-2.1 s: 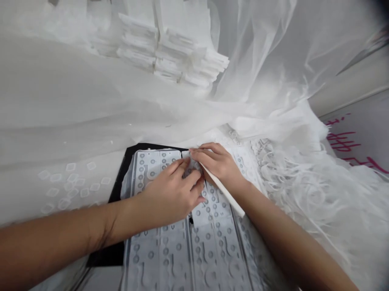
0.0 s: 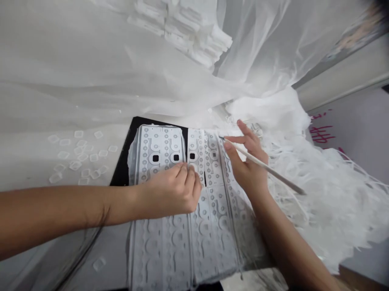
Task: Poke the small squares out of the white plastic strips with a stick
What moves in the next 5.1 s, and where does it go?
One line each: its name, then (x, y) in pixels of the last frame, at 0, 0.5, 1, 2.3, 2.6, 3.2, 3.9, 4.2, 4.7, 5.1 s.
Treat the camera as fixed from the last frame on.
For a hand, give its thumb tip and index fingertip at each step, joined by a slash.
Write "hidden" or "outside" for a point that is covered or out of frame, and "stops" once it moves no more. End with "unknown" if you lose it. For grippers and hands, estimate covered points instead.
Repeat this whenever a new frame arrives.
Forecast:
white stick tool with pointed tip: (263, 165) (245, 206) (239, 223) (268, 200) (268, 201) (251, 239) (261, 231) (299, 185) (257, 161) (251, 184)
left hand: (193, 180)/(196, 174) (194, 211)/(197, 199) (196, 206)/(198, 198) (205, 205)/(212, 187) (204, 205)/(212, 187) (205, 206)/(211, 189) (205, 211)/(208, 193) (204, 210)/(213, 192) (208, 197)/(214, 168) (207, 197)/(212, 168)
right hand: (227, 145)/(225, 140) (206, 193)/(202, 189) (206, 197)/(199, 195) (231, 191)/(225, 187) (231, 191)/(224, 187) (227, 193)/(218, 193) (236, 188)/(230, 181) (247, 165)/(242, 159) (226, 160)/(220, 156) (221, 165)/(213, 162)

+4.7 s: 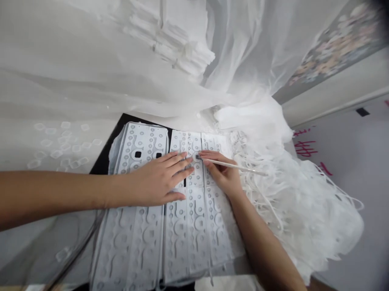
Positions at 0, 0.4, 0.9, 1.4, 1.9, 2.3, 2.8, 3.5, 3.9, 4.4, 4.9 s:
white stick tool with pointed tip: (233, 166) (226, 187) (237, 141) (225, 132) (215, 149) (248, 131) (238, 137) (224, 148) (253, 136) (252, 136) (236, 142)
left hand: (185, 197)/(195, 170) (184, 197)/(194, 169) (186, 183)/(196, 160) (186, 181)/(193, 150) (186, 181)/(193, 151) (185, 182)/(192, 151) (212, 162)/(207, 143) (211, 163)/(207, 143) (210, 162)/(208, 144) stops
right hand: (206, 162)/(201, 158) (202, 167)/(194, 164) (210, 134)/(208, 131) (201, 132)/(198, 131) (198, 137)/(192, 135) (224, 124)/(219, 122) (217, 134)/(212, 133) (212, 139)/(206, 136) (232, 131)/(225, 132) (230, 135)/(224, 135) (226, 137)/(220, 136)

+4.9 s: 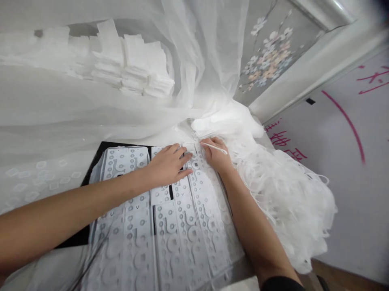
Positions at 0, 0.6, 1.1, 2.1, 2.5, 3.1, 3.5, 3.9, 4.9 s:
white stick tool with pointed tip: (214, 147) (227, 166) (225, 167) (236, 165) (228, 174) (258, 169) (242, 188) (235, 190) (222, 207)
left hand: (192, 170)/(191, 154) (193, 170)/(192, 154) (192, 170)/(191, 154) (192, 170)/(191, 154) (192, 171)/(192, 154) (191, 169)/(191, 154) (198, 188)/(198, 164) (197, 189)/(197, 163) (201, 187)/(197, 163)
right hand: (204, 144)/(200, 144) (206, 166)/(201, 163) (202, 168)/(198, 164) (214, 165)/(211, 162) (214, 167)/(207, 163) (236, 156)/(231, 151) (216, 187)/(209, 184) (210, 189)/(205, 186) (212, 186)/(204, 181)

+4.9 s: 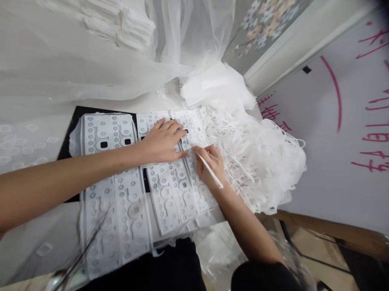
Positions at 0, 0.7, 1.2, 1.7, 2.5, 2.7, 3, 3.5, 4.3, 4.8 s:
white stick tool with pointed tip: (209, 169) (234, 147) (233, 148) (223, 165) (231, 152) (223, 152) (222, 152) (211, 175) (252, 144) (188, 146)
left hand: (189, 153)/(187, 133) (187, 156)/(193, 147) (187, 157)/(192, 145) (184, 169)/(196, 161) (182, 172)/(192, 160) (182, 173)/(191, 159) (182, 173)/(191, 159) (182, 173)/(192, 156) (179, 164)/(188, 141) (123, 205)/(112, 210)
right hand: (200, 152)/(193, 148) (211, 148)/(207, 146) (210, 149)/(206, 147) (210, 153)/(202, 147) (207, 149)/(202, 146) (199, 153)/(194, 150) (197, 152)/(193, 149) (196, 158)/(187, 153) (231, 132)/(227, 129) (157, 149)/(157, 145)

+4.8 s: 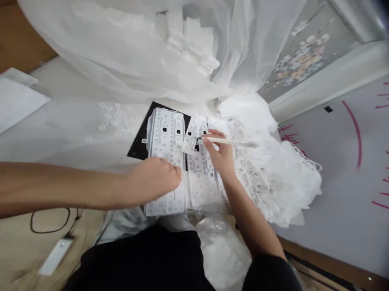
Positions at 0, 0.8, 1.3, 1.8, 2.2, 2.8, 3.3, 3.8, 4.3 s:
white stick tool with pointed tip: (228, 141) (191, 163) (190, 166) (177, 189) (178, 186) (210, 138) (192, 155) (192, 156) (177, 182)
left hand: (175, 171)/(166, 173) (173, 180)/(170, 174) (172, 181)/(172, 175) (173, 186)/(172, 181) (173, 187)/(172, 180) (173, 184)/(168, 180) (176, 181)/(172, 173) (175, 182)/(171, 175) (169, 181)/(165, 176)
right hand: (205, 139)/(203, 137) (169, 157)/(165, 156) (169, 159)/(162, 157) (164, 164)/(156, 166) (166, 160)/(156, 161) (187, 133)/(182, 129) (170, 155)/(163, 152) (169, 155)/(161, 153) (162, 162)/(152, 154)

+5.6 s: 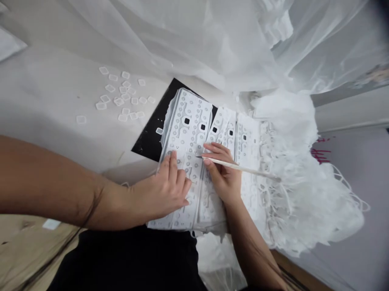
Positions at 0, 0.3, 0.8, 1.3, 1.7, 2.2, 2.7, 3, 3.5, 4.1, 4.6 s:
white stick tool with pointed tip: (238, 167) (237, 169) (237, 171) (221, 205) (250, 168) (268, 163) (265, 154) (258, 151) (262, 126) (273, 139) (288, 128)
stack of white perforated plastic strips: (205, 165) (205, 165) (205, 165) (205, 165) (205, 165) (205, 165) (205, 165) (205, 165) (198, 164) (197, 165) (200, 157)
left hand: (184, 196)/(175, 179) (185, 197)/(175, 178) (185, 196)/(177, 179) (184, 196)/(194, 172) (183, 185)/(189, 168) (173, 152)/(172, 152) (177, 147)/(172, 148) (173, 154)/(167, 155) (190, 99)/(178, 104) (180, 118)/(188, 91) (190, 105)/(199, 90)
right hand: (205, 160)/(201, 156) (204, 161)/(200, 156) (204, 161)/(199, 157) (200, 165)/(193, 160) (225, 148)/(220, 141) (248, 146)/(239, 138) (251, 144)/(242, 137) (243, 144)/(235, 137) (248, 123)/(241, 123) (260, 137)/(260, 142) (269, 125)/(261, 132)

